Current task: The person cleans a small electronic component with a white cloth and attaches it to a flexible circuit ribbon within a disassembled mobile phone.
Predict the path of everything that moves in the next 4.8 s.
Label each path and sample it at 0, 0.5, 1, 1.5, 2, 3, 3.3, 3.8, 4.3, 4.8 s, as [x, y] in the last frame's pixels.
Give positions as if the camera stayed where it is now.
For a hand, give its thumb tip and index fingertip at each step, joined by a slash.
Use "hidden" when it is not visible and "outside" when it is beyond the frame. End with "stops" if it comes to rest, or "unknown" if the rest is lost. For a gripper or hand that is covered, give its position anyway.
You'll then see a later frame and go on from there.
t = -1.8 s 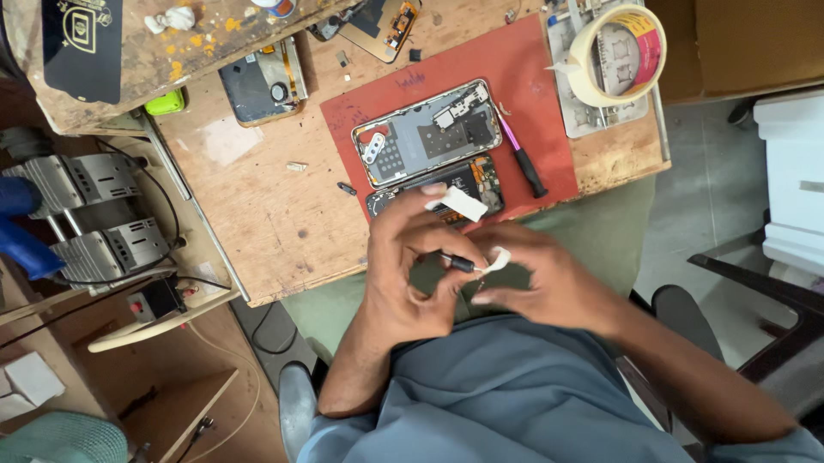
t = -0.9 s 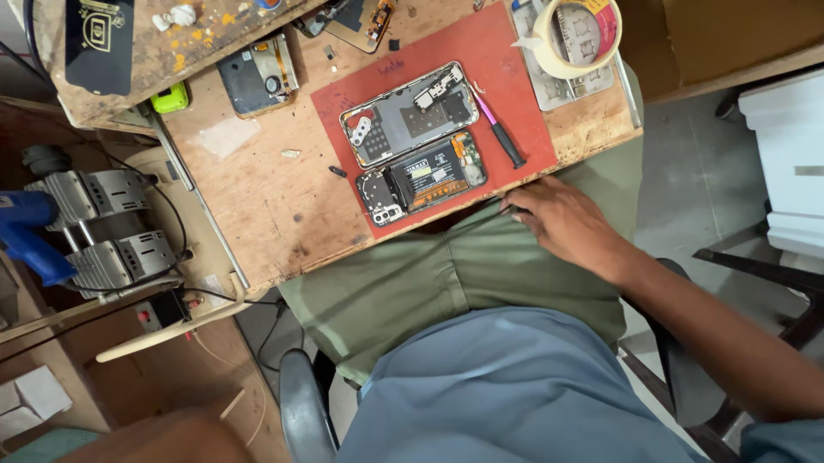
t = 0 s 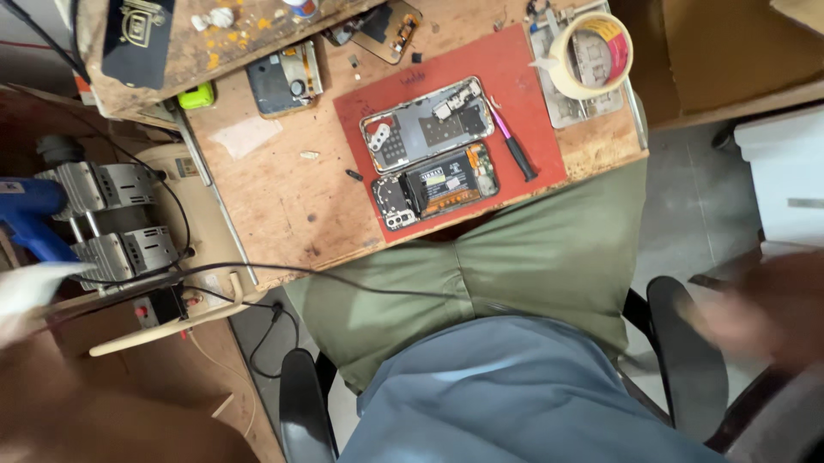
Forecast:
black cable with inline connector: [283, 269] [244, 162] [266, 169] [213, 207] [387, 149] [378, 159] [380, 163] [373, 156] [371, 169] [382, 167]
blue soldering iron: [527, 148] [480, 34] [444, 28] stops
long strip of white masking tape: [32, 286] [144, 69] [169, 66] [94, 142] [355, 105] [345, 116] [347, 117] [333, 119] [347, 121] [340, 129]
short strip of white masking tape: hidden [274, 151] [308, 155] [245, 183] [410, 136] [399, 144] [405, 146] [400, 144] [401, 158] [405, 174]
left hand: [181, 270]/outside [263, 153]/[102, 73] [284, 161]/[112, 80] [267, 197]/[115, 144] [404, 149]/[335, 100] [388, 160]/[323, 107] [392, 161]/[328, 107] [386, 156]/[312, 109] [390, 168]/[328, 108] [386, 168]/[323, 115]
right hand: [698, 281]/[652, 253] [392, 89]/[374, 89] [431, 266]/[414, 198] [531, 143]/[517, 137] [483, 106]/[471, 93] [401, 175]/[387, 125] [403, 178]/[390, 136] [420, 154]/[405, 146] [419, 149]/[399, 155] [406, 173]/[400, 161]

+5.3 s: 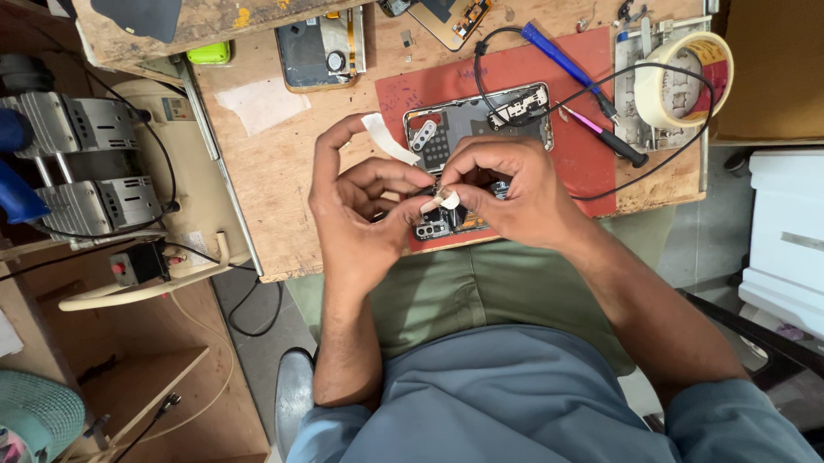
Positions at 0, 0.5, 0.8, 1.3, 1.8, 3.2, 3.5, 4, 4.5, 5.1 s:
black cable with inline connector: [426, 190] [417, 192] [418, 197] [422, 198] [416, 193] [405, 195] [403, 196] [402, 197] [409, 191] [411, 192]
long strip of white masking tape: [388, 140] [386, 136] [389, 142] [385, 144] [389, 149] [377, 150] [374, 153] [372, 162] [367, 148] [366, 151]
short strip of white masking tape: [448, 199] [438, 190] [438, 195] [444, 195] [436, 199] [428, 191] [434, 194] [431, 199] [437, 179] [440, 180]
left hand: [434, 193]/[372, 121] [430, 192]/[369, 116] [426, 190]/[371, 121] [432, 198]/[369, 128] [424, 194]/[371, 130] [420, 194]/[358, 136] [419, 197]/[354, 141] [420, 189]/[359, 150] [423, 192]/[364, 136] [421, 192]/[362, 143]
right hand: [447, 192]/[449, 186] [447, 204]/[440, 188] [454, 181]/[429, 178] [444, 183]/[430, 186] [441, 195]/[420, 171] [449, 183]/[434, 184] [443, 193]/[438, 205] [446, 221]/[433, 199] [455, 180]/[443, 174] [453, 187]/[456, 181]

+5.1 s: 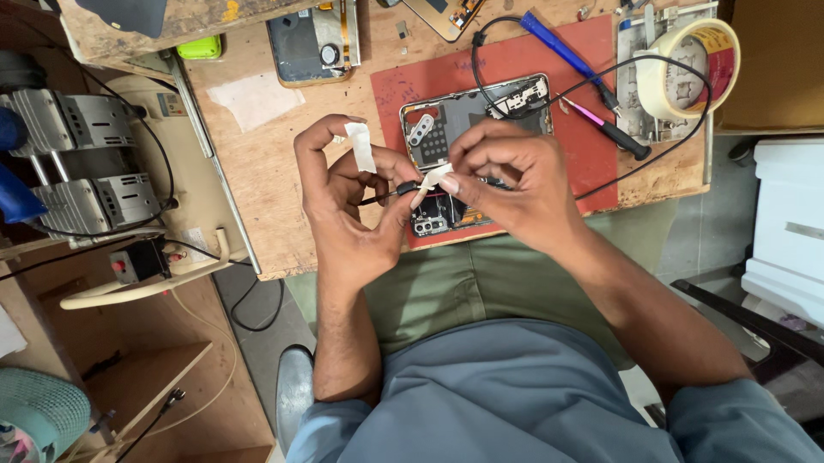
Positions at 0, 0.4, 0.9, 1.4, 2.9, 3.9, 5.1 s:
long strip of white masking tape: [360, 147] [361, 153] [365, 152] [376, 148] [372, 144] [376, 152] [382, 157]
short strip of white masking tape: [436, 175] [428, 174] [433, 170] [436, 176] [426, 188] stops
left hand: [417, 188]/[356, 139] [431, 202]/[367, 145] [419, 194]/[363, 141] [425, 197]/[372, 136] [416, 182]/[374, 132] [425, 195]/[378, 140] [416, 194]/[386, 147]
right hand: [450, 182]/[453, 177] [434, 183]/[429, 182] [441, 186]/[438, 179] [439, 186]/[438, 177] [435, 188]/[434, 175] [444, 194]/[437, 182] [435, 193]/[440, 175]

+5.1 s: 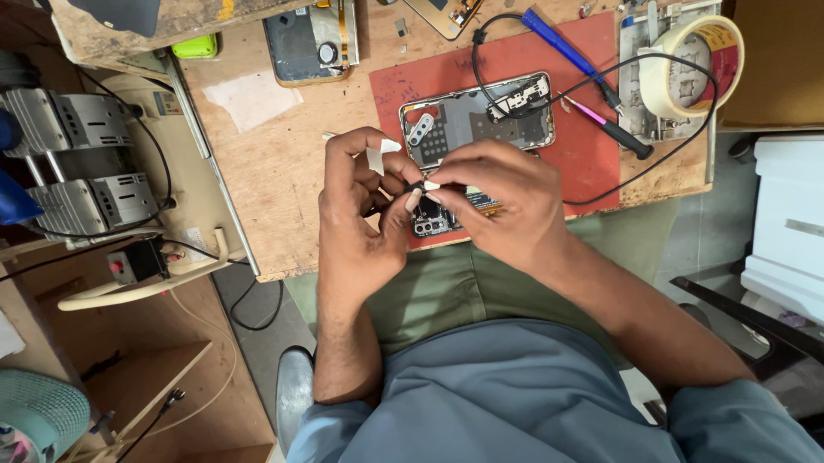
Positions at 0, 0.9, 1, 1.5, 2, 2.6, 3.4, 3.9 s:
long strip of white masking tape: [380, 153] [383, 160] [378, 159] [381, 160] [380, 161] [382, 171] [380, 160] [377, 159]
left hand: [414, 191]/[384, 143] [420, 193]/[388, 148] [417, 193]/[385, 151] [422, 195]/[386, 154] [429, 194]/[385, 153] [432, 194]/[381, 159] [422, 194]/[384, 155] [420, 185]/[383, 159]

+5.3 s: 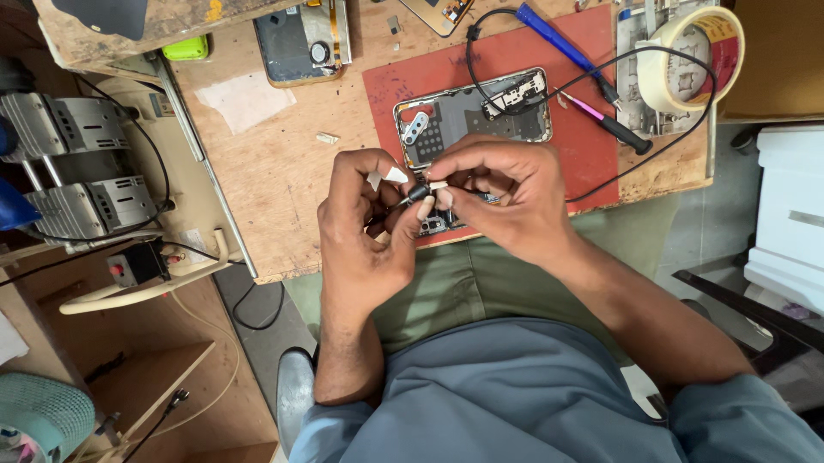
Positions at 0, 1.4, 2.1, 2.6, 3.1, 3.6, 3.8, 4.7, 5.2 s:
long strip of white masking tape: [389, 176] [397, 183] [396, 133] [384, 135] [389, 139] [390, 146] [388, 146] [393, 146] [395, 142]
short strip of white masking tape: [438, 185] [433, 191] [441, 182] [441, 189] [446, 192] [444, 196] [444, 196] [442, 194] [446, 201]
left hand: [423, 196]/[392, 172] [413, 193]/[401, 173] [425, 192]/[393, 126] [435, 190]/[383, 144] [441, 197]/[388, 146] [439, 195]/[388, 158] [438, 197]/[386, 154] stops
right hand: [443, 193]/[434, 172] [444, 187]/[459, 145] [458, 175]/[471, 105] [458, 178]/[451, 164] [459, 182]/[445, 169] [457, 188]/[451, 174] [456, 189]/[450, 175] [457, 194]/[453, 187] [456, 185]/[450, 180]

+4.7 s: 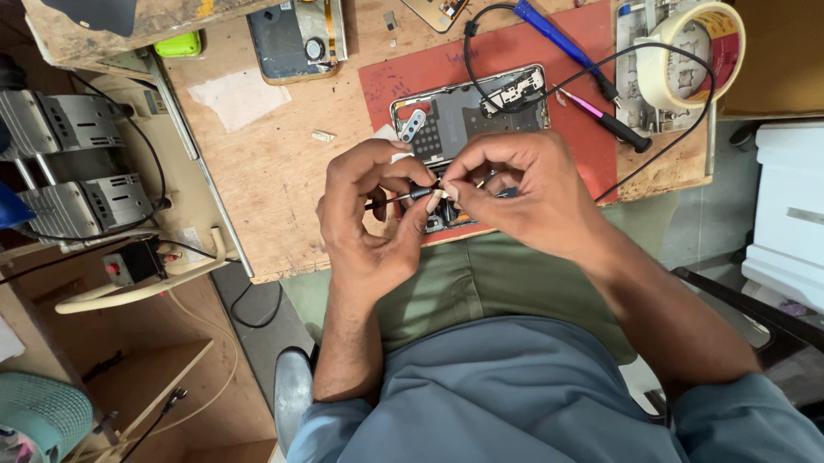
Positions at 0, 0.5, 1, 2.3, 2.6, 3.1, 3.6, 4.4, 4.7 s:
black cable with inline connector: [421, 193] [423, 197] [418, 197] [423, 202] [423, 203] [421, 205] [423, 203] [428, 210] [428, 208]
long strip of white masking tape: [391, 144] [393, 140] [386, 142] [399, 157] [398, 167] [390, 174] [396, 176] [395, 192] [398, 193]
short strip of white masking tape: [440, 193] [445, 200] [440, 194] [448, 206] [447, 207] [445, 206] [447, 201] stops
left hand: [432, 192]/[392, 153] [432, 198]/[390, 150] [429, 197]/[379, 151] [433, 202]/[394, 161] [436, 201]/[394, 165] [432, 199]/[388, 177] [435, 199]/[392, 173] [446, 208]/[397, 188] [444, 206]/[398, 187]
right hand: [455, 192]/[452, 185] [455, 184]/[449, 178] [469, 178]/[451, 156] [461, 192]/[456, 184] [457, 197]/[451, 194] [456, 208]/[451, 196] [456, 203]/[455, 190] [463, 209]/[462, 194] [466, 210]/[464, 193]

